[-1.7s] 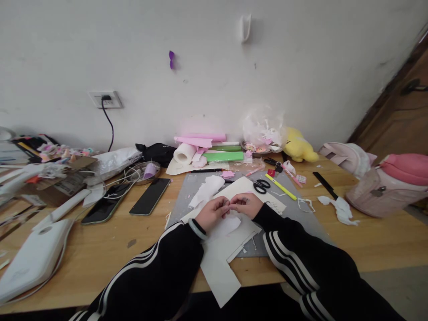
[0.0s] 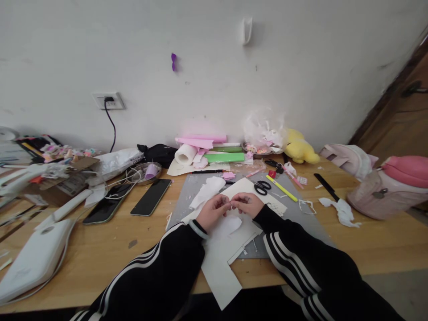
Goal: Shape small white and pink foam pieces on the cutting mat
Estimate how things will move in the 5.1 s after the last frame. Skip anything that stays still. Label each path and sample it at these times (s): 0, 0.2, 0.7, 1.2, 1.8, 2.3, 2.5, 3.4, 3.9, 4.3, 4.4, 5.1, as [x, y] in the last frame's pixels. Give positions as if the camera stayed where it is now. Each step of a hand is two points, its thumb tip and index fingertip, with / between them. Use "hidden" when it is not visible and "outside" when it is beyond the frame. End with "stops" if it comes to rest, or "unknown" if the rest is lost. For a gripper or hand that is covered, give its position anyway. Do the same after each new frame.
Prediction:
left hand: [235, 204]/[230, 206] [234, 205]/[230, 207] [234, 206]/[231, 208] [231, 204]/[230, 204] [228, 203]/[232, 204] [229, 205]/[231, 204] [229, 205]/[232, 204] [227, 205]/[227, 208] [226, 203]/[227, 204] [228, 204]/[229, 205] [228, 205]/[228, 207] [224, 200]/[226, 202]

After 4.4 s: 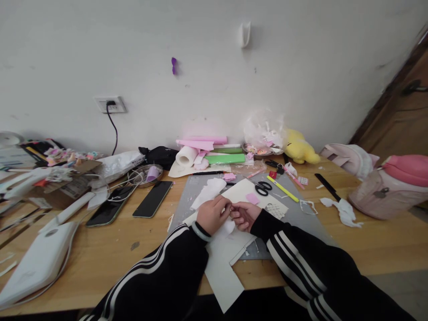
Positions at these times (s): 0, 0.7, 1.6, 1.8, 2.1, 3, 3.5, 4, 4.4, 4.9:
small pink foam piece: [252, 199] [252, 199] [252, 199] [252, 199] [251, 197] [234, 210] [234, 205] [232, 203] stops
left hand: [229, 206]/[230, 208] [225, 201]/[227, 203] [228, 202]/[233, 193] [225, 201]/[229, 192] [224, 201]/[229, 194] [232, 206]/[235, 206] [230, 206]/[234, 207] [230, 201]/[229, 203] stops
right hand: [230, 205]/[233, 209] [231, 198]/[228, 205] [237, 194]/[240, 198] [250, 193]/[254, 196] [252, 202]/[253, 202] [234, 207]/[239, 207] [237, 196]/[238, 200] [236, 197]/[235, 196] [234, 199]/[235, 199] [235, 199]/[234, 202]

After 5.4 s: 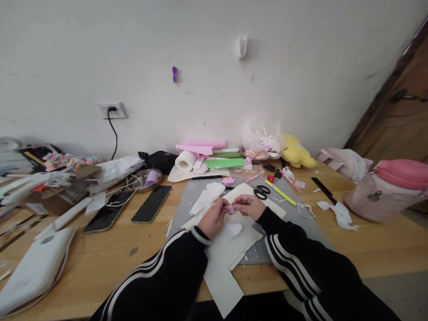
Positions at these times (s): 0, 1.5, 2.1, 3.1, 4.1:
small pink foam piece: [229, 210] [234, 213] [228, 207] [231, 199] [230, 202]
left hand: [227, 208]/[229, 209] [232, 216]/[242, 203] [231, 212]/[233, 201] [227, 204]/[224, 196] [232, 209]/[233, 204]
right hand: [233, 207]/[234, 206] [232, 212]/[233, 213] [233, 198]/[232, 205] [233, 200]/[237, 201] [234, 203]/[235, 202]

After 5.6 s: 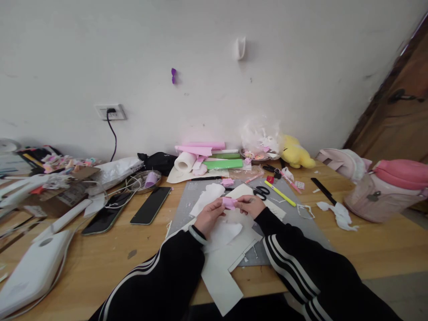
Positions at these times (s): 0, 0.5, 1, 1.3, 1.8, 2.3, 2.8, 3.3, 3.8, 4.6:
small pink foam piece: [229, 203] [229, 206] [231, 201] [230, 201] [238, 196] [245, 202] hidden hidden hidden hidden
white foam sheet scrap: [207, 195] [207, 195] [207, 195] [207, 195] [213, 192] [209, 190] [216, 187] [226, 200] [229, 203] [216, 212]
left hand: [228, 206]/[232, 202] [233, 214]/[233, 209] [226, 205]/[228, 201] [222, 203]/[224, 201] [209, 195]/[209, 191] [204, 196]/[202, 200] [219, 198]/[213, 197] [234, 215]/[233, 203] [231, 210]/[228, 207] [203, 195]/[202, 192]
right hand: [233, 204]/[233, 205] [234, 206]/[234, 206] [234, 201]/[235, 204] [235, 201]/[236, 203] [242, 194]/[240, 195] [255, 194]/[250, 189] [237, 195]/[236, 199] [228, 208]/[231, 204] [228, 212]/[232, 209] [229, 208]/[234, 208]

